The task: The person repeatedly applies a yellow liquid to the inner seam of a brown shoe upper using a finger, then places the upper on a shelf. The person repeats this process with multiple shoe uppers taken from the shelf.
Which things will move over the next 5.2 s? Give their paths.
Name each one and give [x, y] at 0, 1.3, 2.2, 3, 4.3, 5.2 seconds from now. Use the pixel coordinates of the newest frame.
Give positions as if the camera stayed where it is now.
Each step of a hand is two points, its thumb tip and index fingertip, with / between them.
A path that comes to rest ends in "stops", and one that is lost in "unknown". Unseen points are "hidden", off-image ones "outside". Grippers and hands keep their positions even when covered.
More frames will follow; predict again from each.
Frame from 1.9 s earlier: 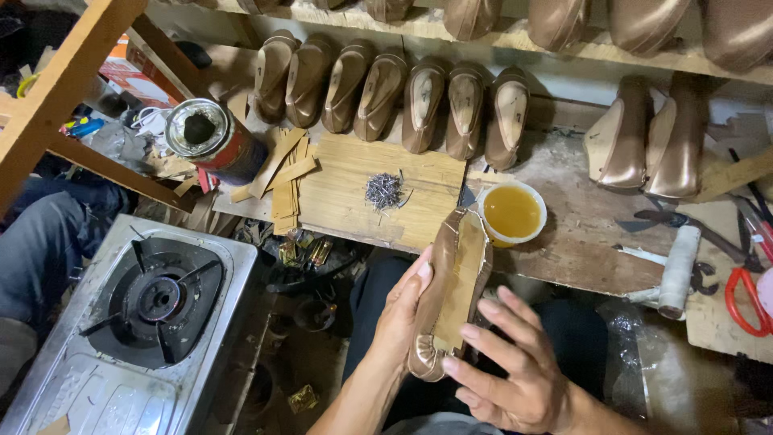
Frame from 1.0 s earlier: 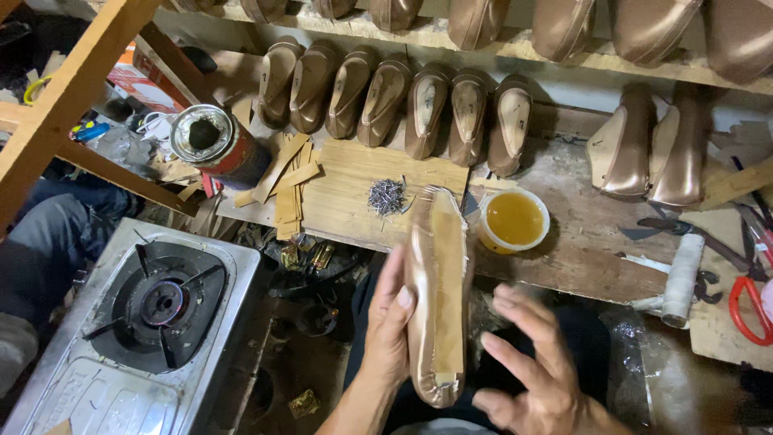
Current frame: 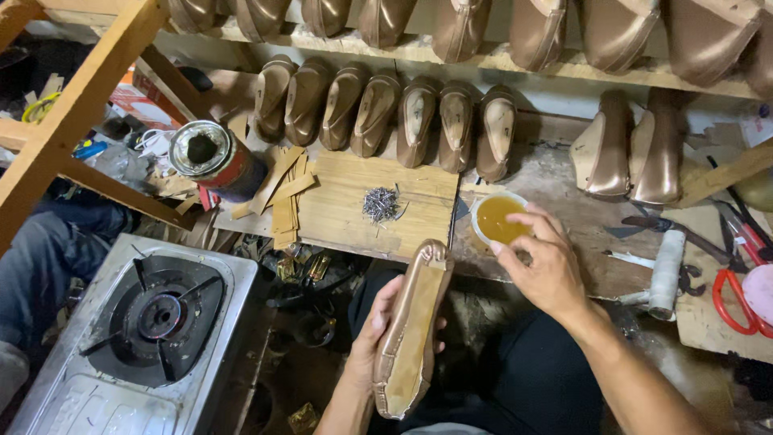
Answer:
bronze shoe upper on a last: [413, 329] [430, 340] [424, 331] [435, 328] [445, 314] [440, 311]
left hand: [380, 318]/[405, 279] [409, 319]/[426, 288] [399, 310]/[411, 281] [410, 310]/[422, 276] [413, 302]/[430, 265] [410, 285]/[431, 263]
right hand: [494, 252]/[509, 253] [472, 286]/[468, 261] [466, 308]/[462, 283] [449, 331]/[436, 301] [453, 338]/[440, 294] [458, 361]/[445, 334]

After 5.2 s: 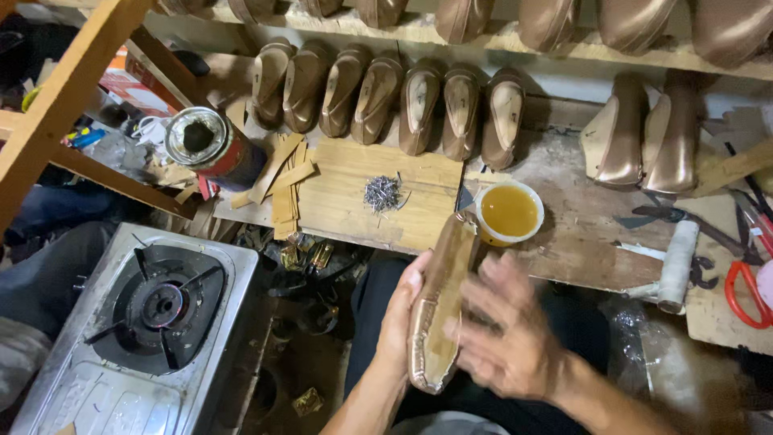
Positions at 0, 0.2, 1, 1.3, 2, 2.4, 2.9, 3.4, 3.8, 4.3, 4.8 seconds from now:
bronze shoe upper on a last: [442, 302] [430, 299] [438, 295] [440, 299] [441, 295] [438, 300] [437, 297] [436, 300] [435, 298] [408, 303] [413, 314]
left hand: [412, 277]/[433, 253] [393, 282]/[425, 251] [403, 277]/[426, 250] [406, 278]/[425, 251] [402, 272]/[436, 257] [399, 272]/[440, 259] [398, 272]/[431, 251] [410, 294]/[419, 248] [409, 297]/[417, 251] [374, 306]/[392, 249] [371, 308]/[409, 258]
right hand: [460, 354]/[447, 327] [486, 245]/[498, 211] [429, 366]/[414, 330] [441, 363]/[421, 332] [432, 402]/[407, 369] [433, 395]/[415, 369] [444, 394]/[426, 368] [446, 405]/[429, 376] [440, 410]/[418, 375] [487, 230]/[504, 196] [502, 279]/[472, 255]

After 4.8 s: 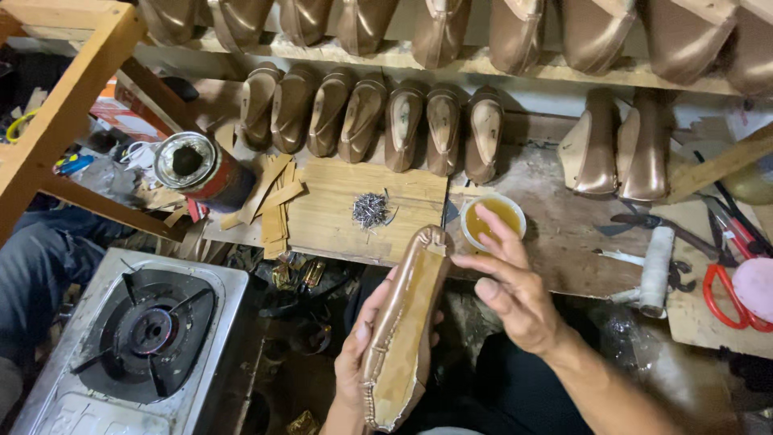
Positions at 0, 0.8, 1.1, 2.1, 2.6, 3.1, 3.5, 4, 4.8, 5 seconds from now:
bronze shoe upper on a last: [405, 327] [391, 324] [406, 330] [389, 315] [436, 279] [550, 151] [537, 141] stops
left hand: [362, 323]/[399, 272] [346, 316]/[382, 274] [365, 322]/[402, 279] [344, 296]/[404, 286] [362, 259]/[416, 267] [439, 194]/[433, 193] [433, 198]/[431, 197] [432, 201]/[429, 203] [429, 211]/[427, 210] [428, 210]/[427, 210]
right hand: [489, 289]/[460, 267] [485, 247]/[492, 229] [482, 292]/[459, 269] [461, 351]/[460, 279] [502, 339]/[512, 252] [557, 177]/[616, 140] [526, 145]/[588, 125] [524, 188]/[581, 165] [529, 206]/[568, 184] [529, 208]/[565, 185]

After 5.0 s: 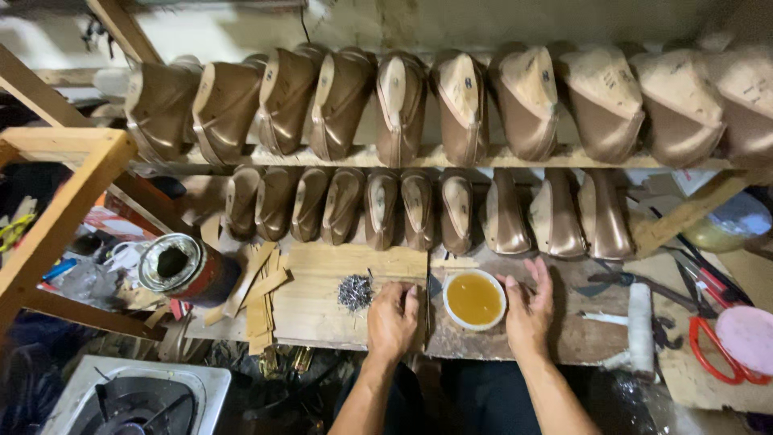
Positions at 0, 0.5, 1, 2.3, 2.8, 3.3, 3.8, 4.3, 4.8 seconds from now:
left hand: [414, 284]/[413, 284] [414, 288]/[411, 287] [412, 292]/[411, 287] [398, 314]/[395, 308] [419, 318]/[416, 310] [428, 317]/[427, 311] [421, 311]/[417, 301] [420, 313]/[418, 306] [418, 305]/[416, 303]
right hand: [511, 273]/[541, 247] [511, 275]/[538, 250] [516, 273]/[535, 249] [509, 306]/[514, 285] [523, 299]/[529, 279] [525, 295]/[530, 276] [514, 287]/[522, 267] stops

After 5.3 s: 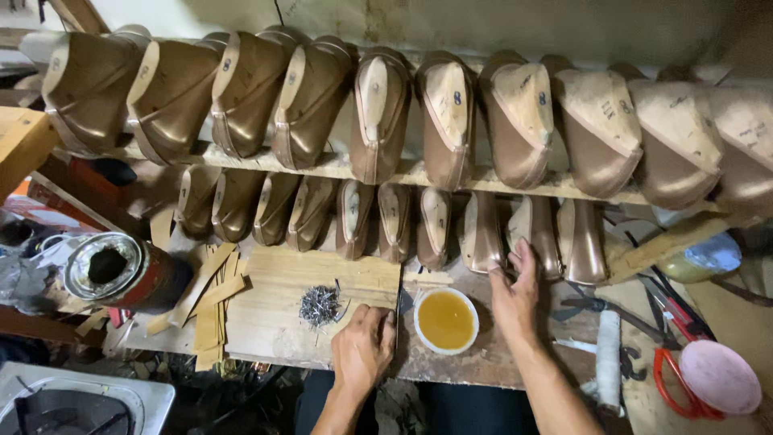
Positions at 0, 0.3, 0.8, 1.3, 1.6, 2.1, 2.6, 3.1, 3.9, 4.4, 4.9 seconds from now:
bronze shoe upper on a last: [434, 228] [434, 228] [434, 228] [434, 228] [434, 228] [434, 228] [436, 222] [404, 286] [383, 392] [376, 401] [381, 405]
left hand: [388, 319]/[386, 314] [391, 322]/[389, 313] [391, 323]/[386, 320] [410, 263]/[400, 248] [416, 232]/[391, 189] [398, 233]/[386, 188] [461, 230]/[429, 204] [382, 299]/[387, 261] [369, 407]/[380, 345] [356, 400]/[367, 351] [353, 388]/[376, 356]
right hand: [492, 263]/[524, 237] [482, 249]/[523, 223] [493, 286]/[528, 261] [492, 282]/[522, 260] [492, 280]/[521, 258] [492, 280]/[520, 257] [491, 278]/[519, 255] [493, 278]/[519, 256] [500, 315]/[521, 288] [458, 346]/[476, 297] [450, 355]/[461, 311]

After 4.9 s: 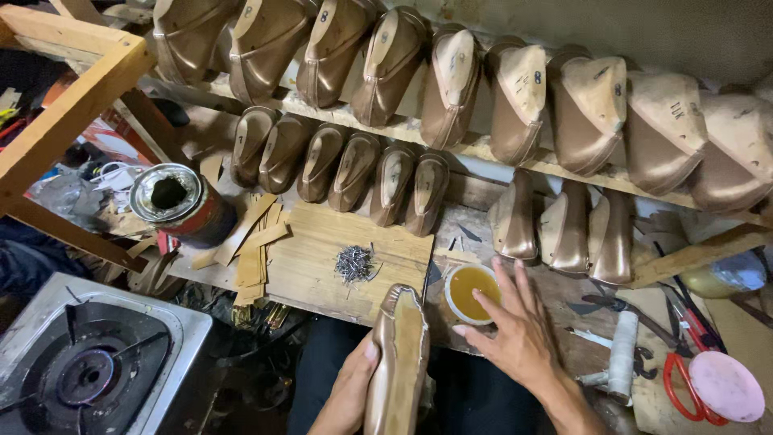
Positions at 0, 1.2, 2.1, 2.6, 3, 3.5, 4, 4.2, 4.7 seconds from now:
bronze shoe upper on a last: [397, 364] [428, 392] [399, 381] [407, 388] [415, 395] [409, 392] [380, 373] [374, 357] [381, 360]
left hand: [372, 345]/[393, 322] [413, 393]/[429, 339] [377, 353]/[390, 322] [392, 364]/[404, 327] [403, 371]/[413, 333] [396, 354]/[411, 324] [350, 331]/[377, 318] [349, 342]/[365, 314] [359, 344]/[369, 310]
right hand: [464, 331]/[481, 292] [462, 362]/[449, 336] [461, 323]/[474, 289] [480, 352]/[475, 336] [441, 376]/[426, 341] [436, 379]/[418, 357] [458, 335]/[458, 315] [474, 323]/[482, 292] [484, 327]/[492, 311]

